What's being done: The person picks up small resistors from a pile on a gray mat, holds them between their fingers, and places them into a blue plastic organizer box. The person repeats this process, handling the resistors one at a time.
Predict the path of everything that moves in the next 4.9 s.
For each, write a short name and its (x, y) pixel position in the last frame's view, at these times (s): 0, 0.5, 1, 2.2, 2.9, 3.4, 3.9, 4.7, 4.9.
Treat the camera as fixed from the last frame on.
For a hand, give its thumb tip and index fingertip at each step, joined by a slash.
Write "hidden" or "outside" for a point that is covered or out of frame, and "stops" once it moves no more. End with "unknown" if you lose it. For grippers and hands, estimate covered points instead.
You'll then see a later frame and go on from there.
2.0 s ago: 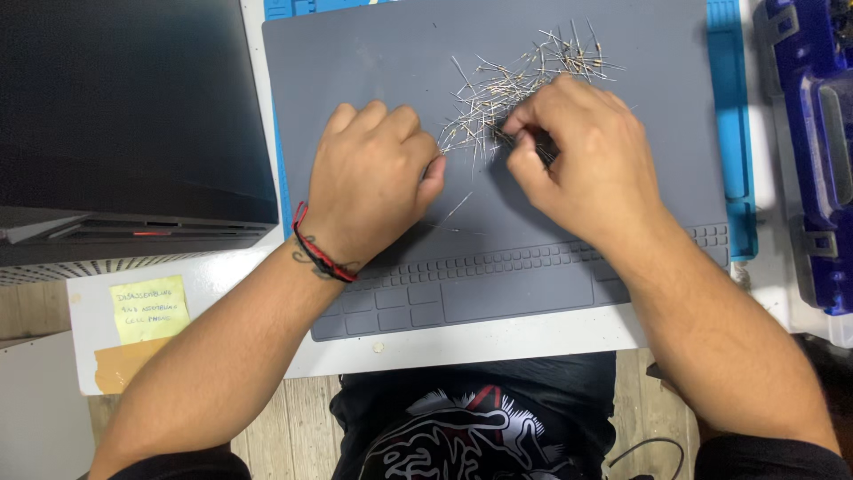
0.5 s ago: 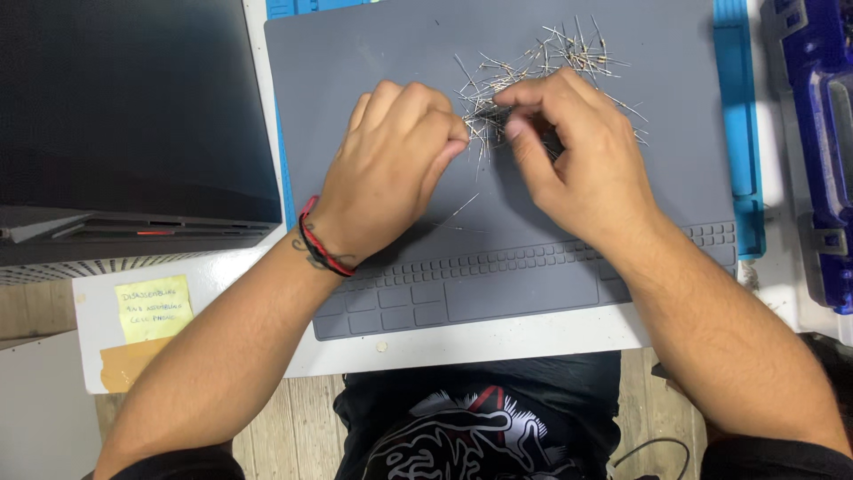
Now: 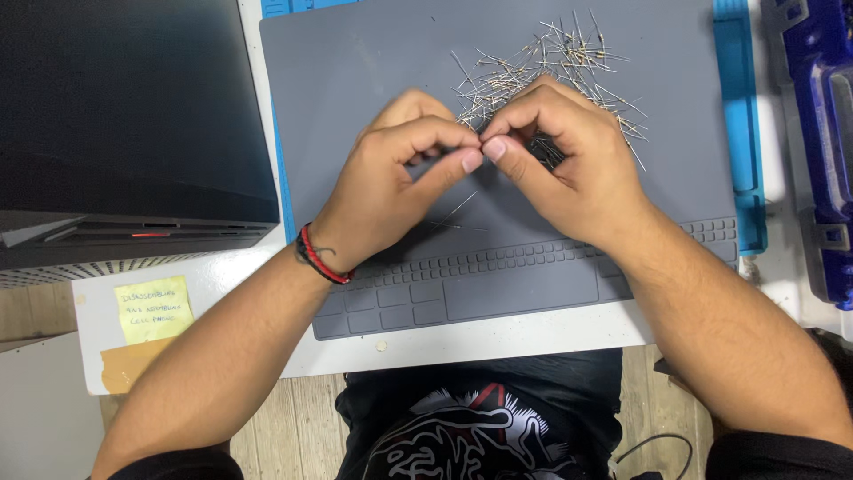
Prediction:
small beige resistor: (481, 143) (475, 139) (482, 148) (491, 168) (483, 167) (484, 172) (457, 194) (456, 207) (456, 211)
left hand: (477, 158)/(482, 151) (464, 142)/(471, 138) (468, 154)/(464, 149) (477, 172)/(482, 165) (473, 168)/(475, 165) (474, 173)/(473, 167) (351, 77)/(363, 66) (383, 79)/(387, 67) (425, 118)/(425, 103)
right hand: (485, 141)/(491, 143) (472, 160)/(494, 128) (487, 151)/(494, 143) (491, 160)/(514, 171) (485, 165)/(505, 170) (489, 167)/(506, 176) (475, 188)/(483, 196) (449, 237)/(451, 221) (452, 212)/(459, 220)

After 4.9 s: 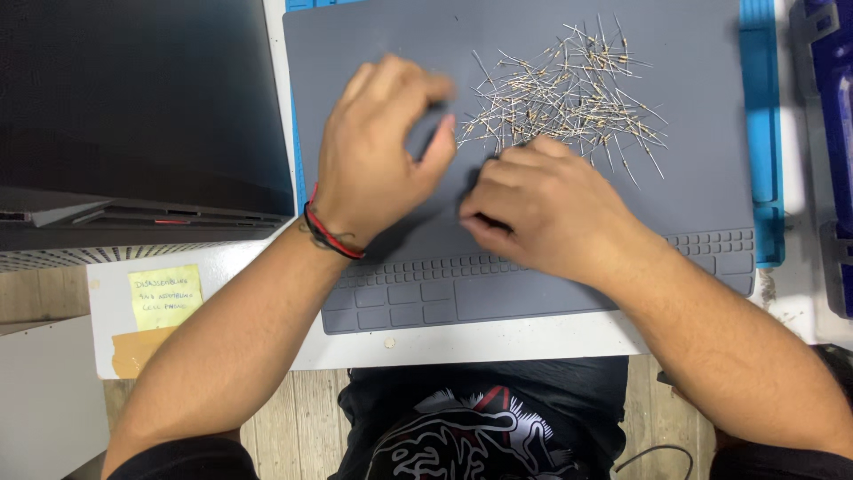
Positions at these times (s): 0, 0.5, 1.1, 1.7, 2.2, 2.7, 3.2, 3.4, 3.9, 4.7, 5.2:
small beige resistor: hidden (480, 139) (482, 133) (497, 137) (501, 145) (498, 155) (500, 163) (496, 156) (491, 186) (483, 233) (483, 233)
left hand: (446, 116)/(447, 101) (471, 144)/(462, 144) (469, 134)/(456, 141) (491, 139)/(483, 139) (488, 141)/(484, 143) (491, 152)/(477, 150) (492, 161)/(480, 163) (488, 159)/(473, 158) (437, 99)/(436, 89) (460, 129)/(464, 99) (458, 136)/(441, 137)
right hand: (468, 211)/(474, 220) (542, 109)/(542, 122) (509, 142)/(509, 102) (508, 136)/(510, 131) (500, 147)/(518, 143) (498, 161)/(513, 147) (506, 175)/(518, 153) (512, 168)/(527, 151) (483, 204)/(507, 199) (587, 68)/(583, 59) (546, 101)/(534, 95)

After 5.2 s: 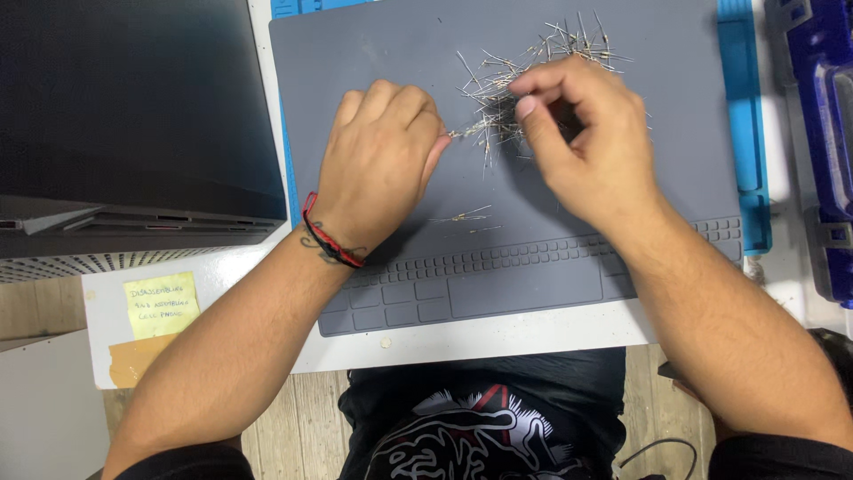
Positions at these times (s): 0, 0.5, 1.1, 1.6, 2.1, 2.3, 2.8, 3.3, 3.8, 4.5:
small beige resistor: (456, 133) (467, 131) (471, 135) (478, 130) (484, 136) (487, 140) (485, 137) (473, 125) (462, 217) (470, 225)
left hand: (445, 137)/(428, 139) (458, 128)/(441, 132) (467, 132)/(448, 141) (484, 144)/(464, 124) (469, 135)/(469, 140) (473, 140)/(468, 148) (472, 137)/(466, 146) (462, 125)/(457, 137) (453, 202)/(423, 216) (466, 164)/(453, 163)
right hand: (529, 100)/(517, 94) (480, 140)/(476, 105) (477, 136)/(478, 128) (482, 124)/(489, 116) (490, 138)/(495, 125) (494, 142)/(499, 130) (498, 139)/(503, 129) (644, 27)/(645, 33) (583, 49)/(580, 39) (490, 147)/(495, 146)

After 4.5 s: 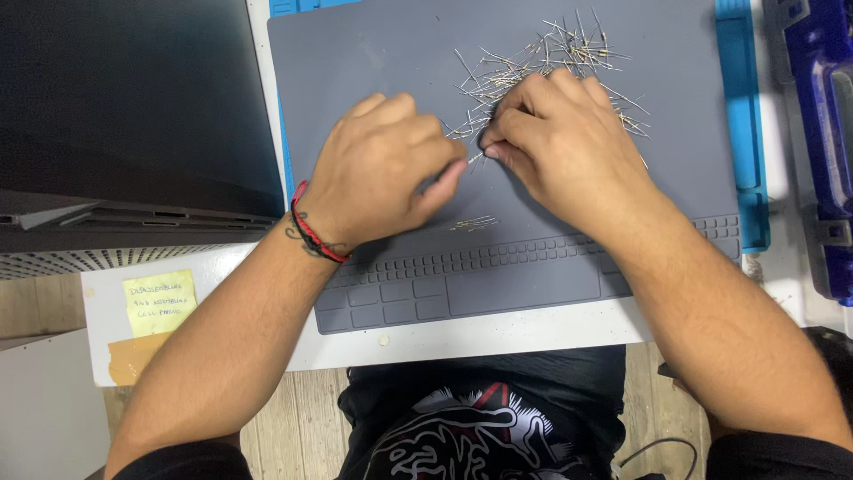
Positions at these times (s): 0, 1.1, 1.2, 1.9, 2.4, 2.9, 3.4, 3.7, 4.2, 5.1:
small beige resistor: hidden (470, 120) (474, 128) (478, 133) (468, 133) (466, 139) (467, 135) (467, 133) (466, 118) (475, 133)
left hand: (463, 161)/(450, 160) (458, 120)/(457, 118) (466, 127)/(463, 127) (470, 128)/(454, 143) (478, 144)/(447, 132) (467, 134)/(440, 134) (465, 131)/(438, 132) (464, 129)/(439, 134) (454, 117)/(429, 119) (472, 137)/(460, 136)
right hand: (488, 145)/(492, 144) (472, 139)/(487, 97) (472, 132)/(484, 118) (491, 127)/(496, 128) (490, 126)/(503, 123) (479, 144)/(505, 138) (481, 138)/(506, 135) (480, 136)/(507, 132) (504, 114)/(516, 117) (487, 129)/(492, 124)

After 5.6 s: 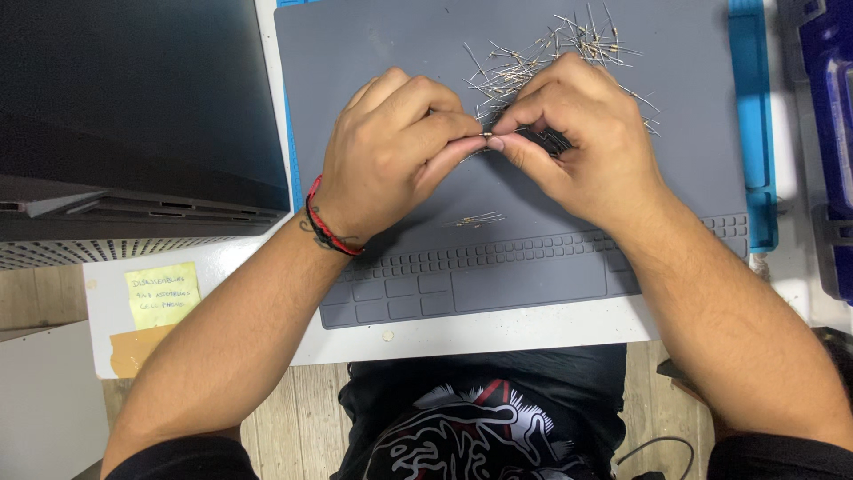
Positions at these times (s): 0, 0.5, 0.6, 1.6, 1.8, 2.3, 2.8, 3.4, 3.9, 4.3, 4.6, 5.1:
small beige resistor: (486, 135) (484, 133) (487, 137) (437, 104) (439, 105) (439, 79) hidden hidden hidden hidden hidden hidden
small bunch of resistors: (475, 220) (475, 220) (475, 220) (475, 220) (464, 221) (465, 213) (504, 112) (479, 115) (473, 115) (488, 126) (486, 129) (493, 134)
left hand: (485, 136)/(472, 132) (483, 136)/(473, 125) (481, 135)/(476, 130) (428, 91)/(426, 96) (427, 91)/(428, 100) (430, 88)/(439, 44) (482, 128)/(487, 113) (471, 121)/(480, 121) (459, 114)/(469, 115) (480, 135)/(484, 124) (479, 138)/(487, 140) (494, 145)/(462, 120)
right hand: (489, 135)/(502, 128) (491, 133)/(504, 131) (489, 134)/(503, 135) (477, 220)/(472, 190) (471, 234)/(464, 211) (476, 217)/(482, 212) (516, 111)/(520, 119) (478, 137)/(499, 110) (475, 147)/(488, 114) (475, 137)/(487, 102) (478, 150)/(478, 101) (497, 130)/(492, 117)

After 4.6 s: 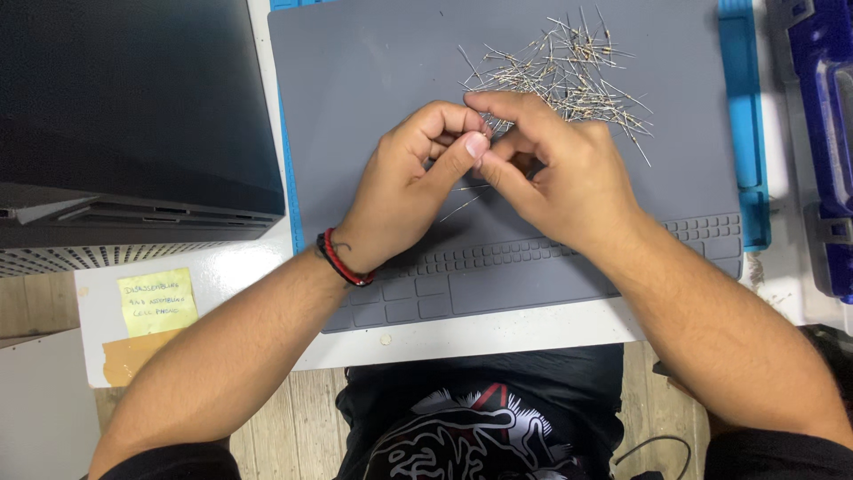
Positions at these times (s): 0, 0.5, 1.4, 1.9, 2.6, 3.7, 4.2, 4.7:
left hand: (478, 140)/(486, 141) (493, 147)/(460, 122) (468, 117)/(454, 111) (465, 116)/(455, 120) (456, 127)/(401, 174) (459, 119)/(425, 145) (456, 117)/(438, 134) (455, 113)/(434, 133)
right hand: (477, 151)/(476, 104) (496, 132)/(491, 119) outside outside (465, 205)/(468, 185) (485, 190)/(482, 210) (533, 173)/(534, 146) (483, 195)/(479, 184)

